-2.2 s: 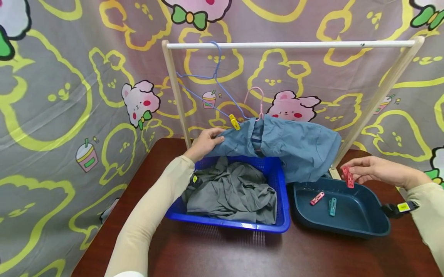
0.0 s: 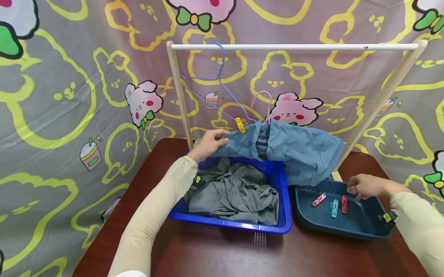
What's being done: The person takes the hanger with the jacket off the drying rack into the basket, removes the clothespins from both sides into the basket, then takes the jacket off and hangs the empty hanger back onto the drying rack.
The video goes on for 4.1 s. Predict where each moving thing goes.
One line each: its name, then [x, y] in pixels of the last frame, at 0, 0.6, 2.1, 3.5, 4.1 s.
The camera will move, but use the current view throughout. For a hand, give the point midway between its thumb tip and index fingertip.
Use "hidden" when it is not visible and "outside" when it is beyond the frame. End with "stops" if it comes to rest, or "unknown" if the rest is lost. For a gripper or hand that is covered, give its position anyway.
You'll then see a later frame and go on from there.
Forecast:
yellow clothespin: [240, 125] [240, 125] [247, 127] [283, 164] [313, 184]
blue jacket: [290, 147] [291, 148] [299, 143] [291, 140] [291, 144]
pink wire hanger: [267, 124] [268, 125] [275, 116] [269, 123] [268, 120]
right hand: [349, 189] [317, 172] [245, 125] [284, 160] [310, 177]

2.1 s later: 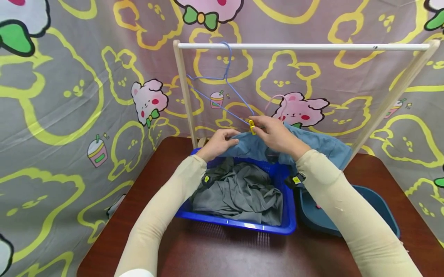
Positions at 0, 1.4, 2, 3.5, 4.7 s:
yellow clothespin: [253, 126] [289, 164] [319, 185] [310, 208] [314, 209]
blue jacket: [305, 143] [297, 141] [297, 144] [295, 144] [294, 147]
pink wire hanger: [281, 115] [275, 123] stops
right hand: [250, 124] [289, 160] [316, 178] [313, 204] [300, 133]

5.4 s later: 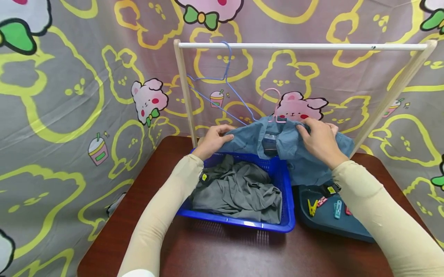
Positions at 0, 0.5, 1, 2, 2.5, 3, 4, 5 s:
pink wire hanger: [275, 122] [273, 122] [268, 124] [271, 125] [271, 127] [269, 128] [268, 128] [263, 129]
left hand: [236, 133] [240, 129] [247, 127] [249, 125] [251, 127] [248, 126] [248, 125] [243, 126]
right hand: [298, 125] [302, 127] [299, 128] [294, 129] [300, 130] [317, 132] [328, 136] [335, 134]

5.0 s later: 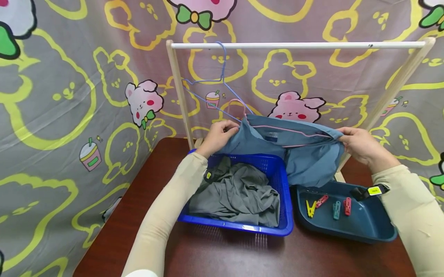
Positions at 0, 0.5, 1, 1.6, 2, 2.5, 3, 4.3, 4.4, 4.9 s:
blue jacket: [291, 150] [293, 150] [291, 145] [283, 146] [280, 149] [281, 160] [276, 166] [283, 167] stops
pink wire hanger: [259, 131] [260, 128] [260, 121] [260, 121] [259, 125] [259, 134] [258, 136] [262, 142] [262, 141] [269, 142]
left hand: [239, 128] [239, 124] [238, 119] [239, 119] [241, 121] [242, 128] [242, 130] [249, 132] [247, 132] [240, 135]
right hand: [333, 135] [333, 137] [323, 140] [301, 149] [281, 163] [267, 186] [281, 166] [318, 151] [320, 151] [329, 150]

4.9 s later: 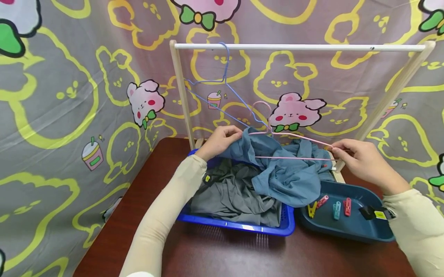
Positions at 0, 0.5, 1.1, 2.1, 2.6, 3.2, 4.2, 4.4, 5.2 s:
blue jacket: [282, 167] [280, 169] [279, 170] [275, 172] [272, 172] [271, 174] stops
pink wire hanger: [271, 142] [279, 144] [289, 144] [309, 150] [312, 149] [312, 151] [319, 146] [320, 145] [321, 118]
left hand: [243, 135] [238, 141] [233, 147] [220, 160] [218, 173] [217, 186] [181, 104] [184, 106] [185, 108]
right hand: [331, 151] [338, 150] [350, 152] [374, 159] [375, 159] [375, 162] [383, 160] [384, 159] [386, 134]

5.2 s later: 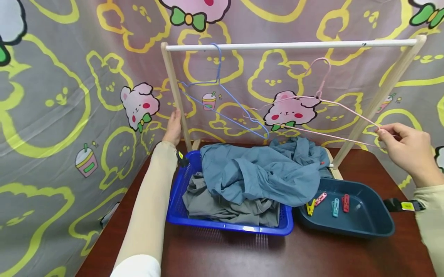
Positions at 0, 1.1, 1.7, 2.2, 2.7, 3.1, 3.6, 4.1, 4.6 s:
pink wire hanger: [316, 115] [304, 87] [294, 87] [284, 91] [281, 99] stops
left hand: [180, 110] [180, 111] [180, 110] [180, 110] [180, 110] [180, 110] [179, 111] [185, 129] [211, 145]
right hand: [380, 130] [364, 107] [351, 106] [343, 106] [335, 112] [328, 119] [331, 132] [333, 150] [316, 154]

